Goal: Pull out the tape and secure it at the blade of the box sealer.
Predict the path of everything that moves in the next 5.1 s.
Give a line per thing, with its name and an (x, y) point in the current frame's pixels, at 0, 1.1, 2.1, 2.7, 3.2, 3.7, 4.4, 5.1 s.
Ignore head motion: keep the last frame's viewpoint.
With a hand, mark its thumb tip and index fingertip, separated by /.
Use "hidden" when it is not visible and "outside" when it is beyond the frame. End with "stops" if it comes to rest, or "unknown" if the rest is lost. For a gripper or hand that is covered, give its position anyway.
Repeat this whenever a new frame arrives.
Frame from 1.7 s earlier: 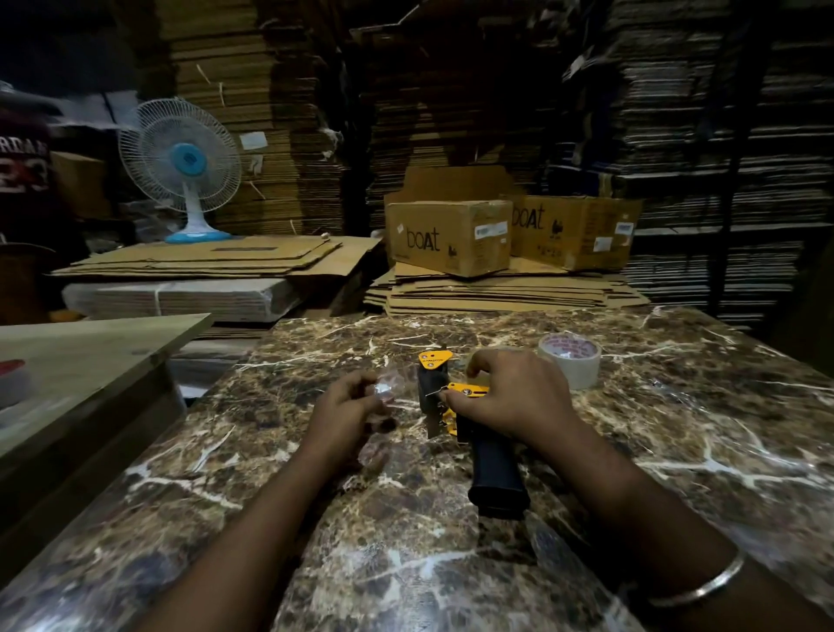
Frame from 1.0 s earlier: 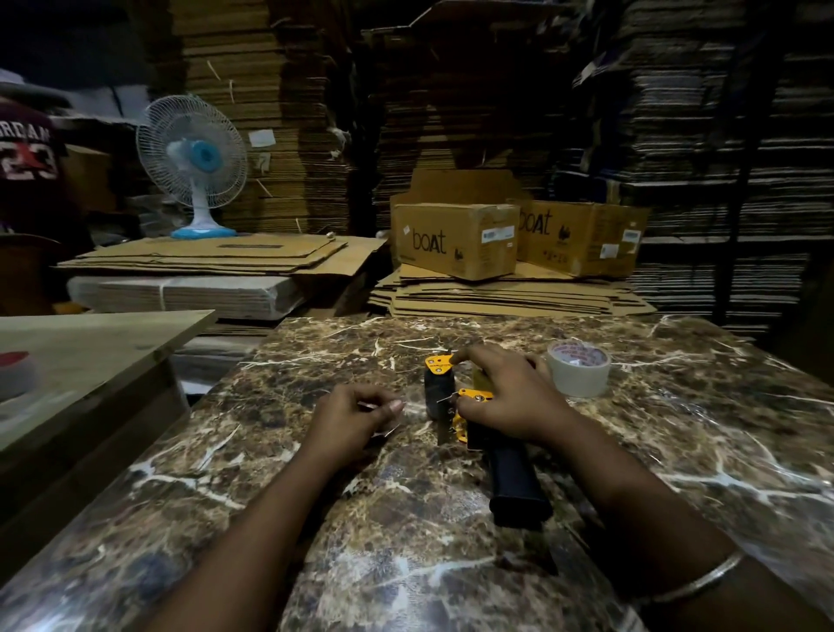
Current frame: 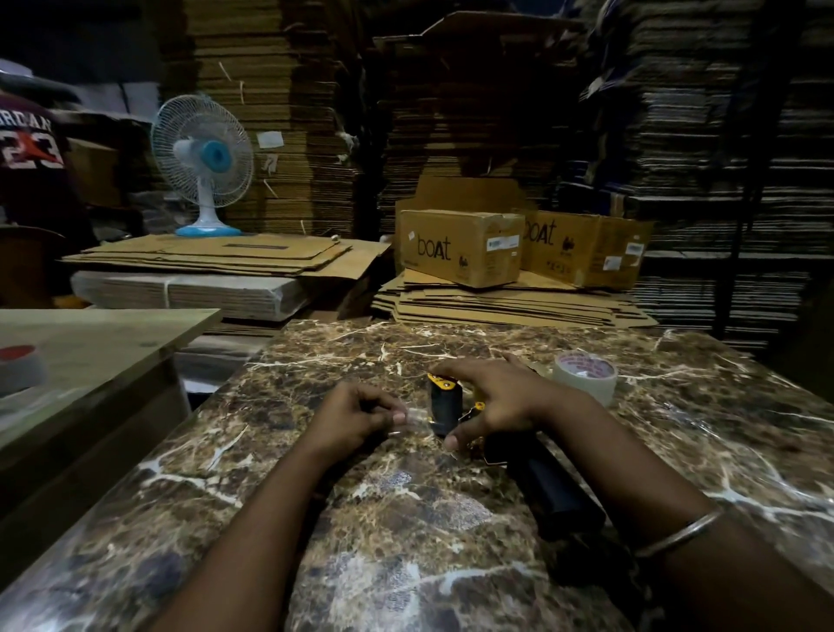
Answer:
yellow and black tape dispenser with tape roll: (493, 437) (484, 444) (488, 449) (480, 451) (468, 413) (468, 408) (472, 399) (474, 402)
left hand: (405, 419)/(405, 421) (384, 400)/(392, 404) (399, 388)/(404, 387) (395, 396)/(389, 394) (410, 394)/(380, 396) (411, 413)/(401, 466) (404, 488)/(437, 498) (400, 461)/(413, 472)
right hand: (440, 442)/(431, 364) (425, 430)/(425, 373) (423, 432)/(421, 381) (422, 425)/(417, 380) (429, 426)/(413, 393) (432, 431)/(416, 407) (436, 413)/(431, 409) (428, 423)/(419, 395)

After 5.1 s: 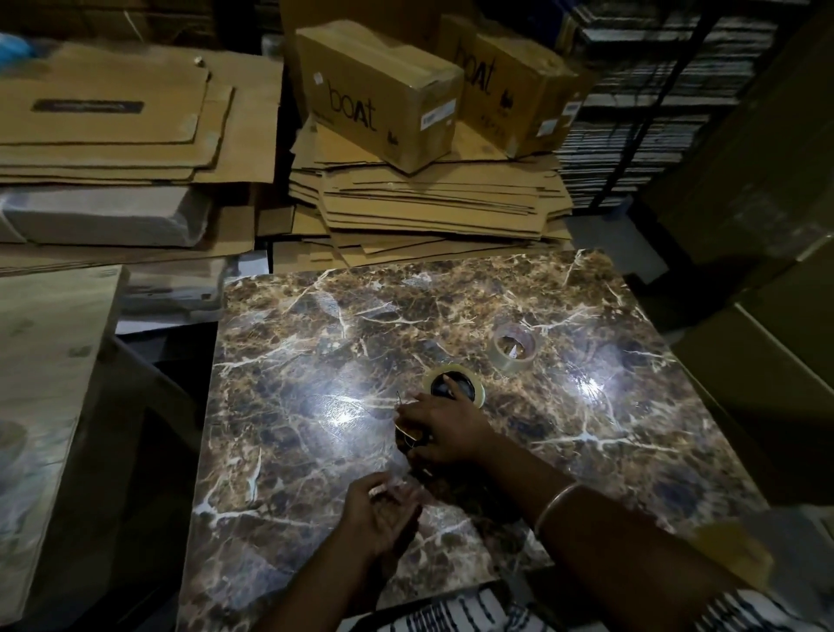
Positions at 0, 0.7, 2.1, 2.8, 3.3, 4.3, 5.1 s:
yellow and black tape dispenser with tape roll: (443, 424) (443, 429) (463, 404) (450, 414) (448, 418) (462, 441) (465, 449)
left hand: (399, 479)/(410, 489) (376, 473)/(377, 486) (398, 393)/(403, 380) (407, 396)/(405, 393) (402, 402)/(406, 404) (424, 422)/(430, 415) (432, 415)/(432, 412)
right hand: (414, 450)/(399, 415) (450, 439)/(453, 405) (488, 403)/(475, 455) (469, 422)/(453, 437) (459, 426)/(458, 456) (480, 455)/(481, 488) (496, 450)/(491, 491)

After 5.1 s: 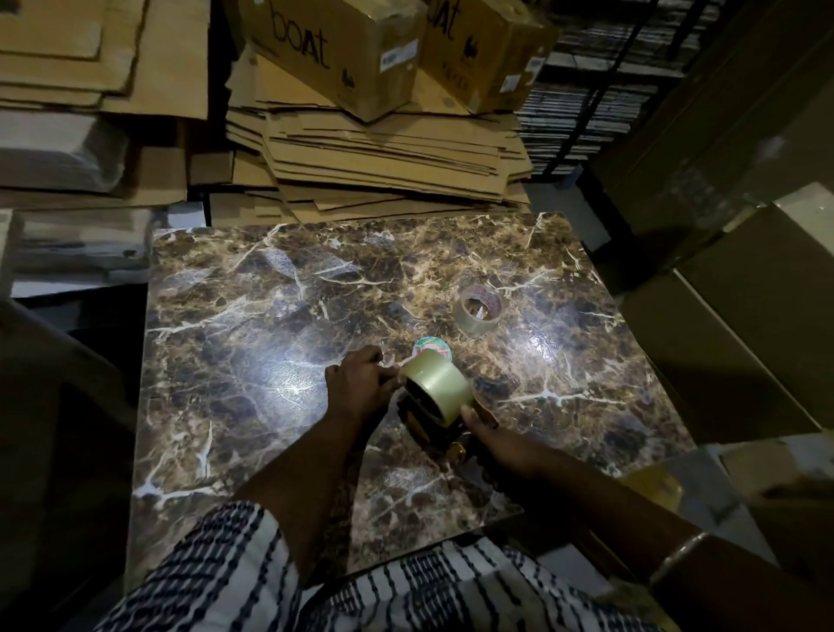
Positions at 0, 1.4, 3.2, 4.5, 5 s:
yellow and black tape dispenser with tape roll: (437, 410) (421, 398) (452, 405) (475, 432) (470, 424)
left hand: (399, 378)/(399, 376) (390, 393)/(389, 371) (396, 388)/(395, 374) (427, 420)/(442, 393) (434, 413)/(442, 386)
right hand: (468, 410)/(463, 450) (459, 418)/(461, 411) (482, 397)/(491, 425) (512, 443)/(513, 471) (506, 433)/(513, 461)

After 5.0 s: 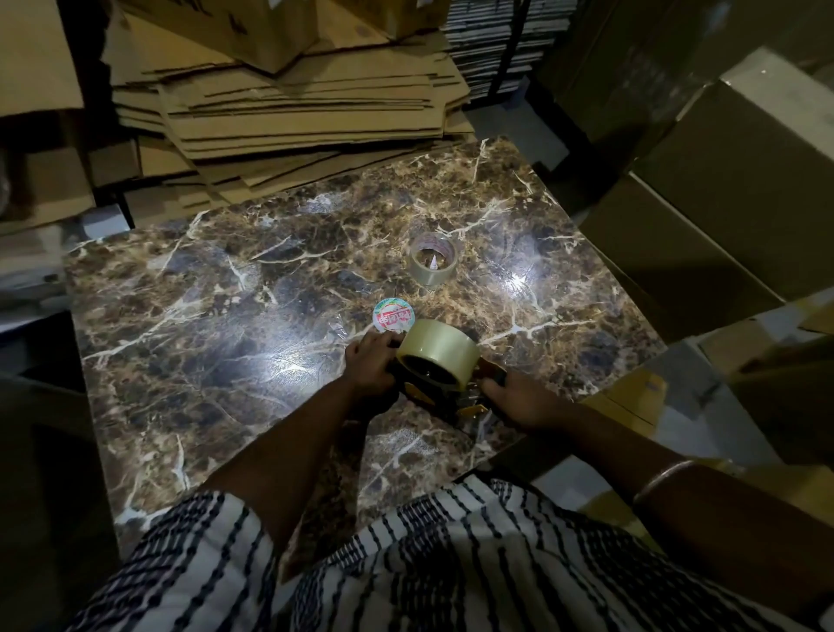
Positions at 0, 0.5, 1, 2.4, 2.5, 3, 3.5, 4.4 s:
yellow and black tape dispenser with tape roll: (440, 378) (436, 382) (442, 395) (439, 382) (449, 377) (518, 366) (537, 327) (526, 325)
left hand: (404, 375)/(408, 345) (399, 371)/(401, 341) (398, 387)/(404, 373) (409, 374)/(408, 367) (409, 389)/(412, 383) (407, 382)/(413, 367) (411, 390)/(418, 369) (420, 376)/(429, 370)
right hand: (476, 379)/(489, 404) (474, 380)/(487, 406) (476, 391)/(486, 413) (476, 377)/(481, 392) (489, 374)/(496, 395) (535, 361)/(524, 410) (547, 334)/(542, 373) (555, 306)/(558, 309)

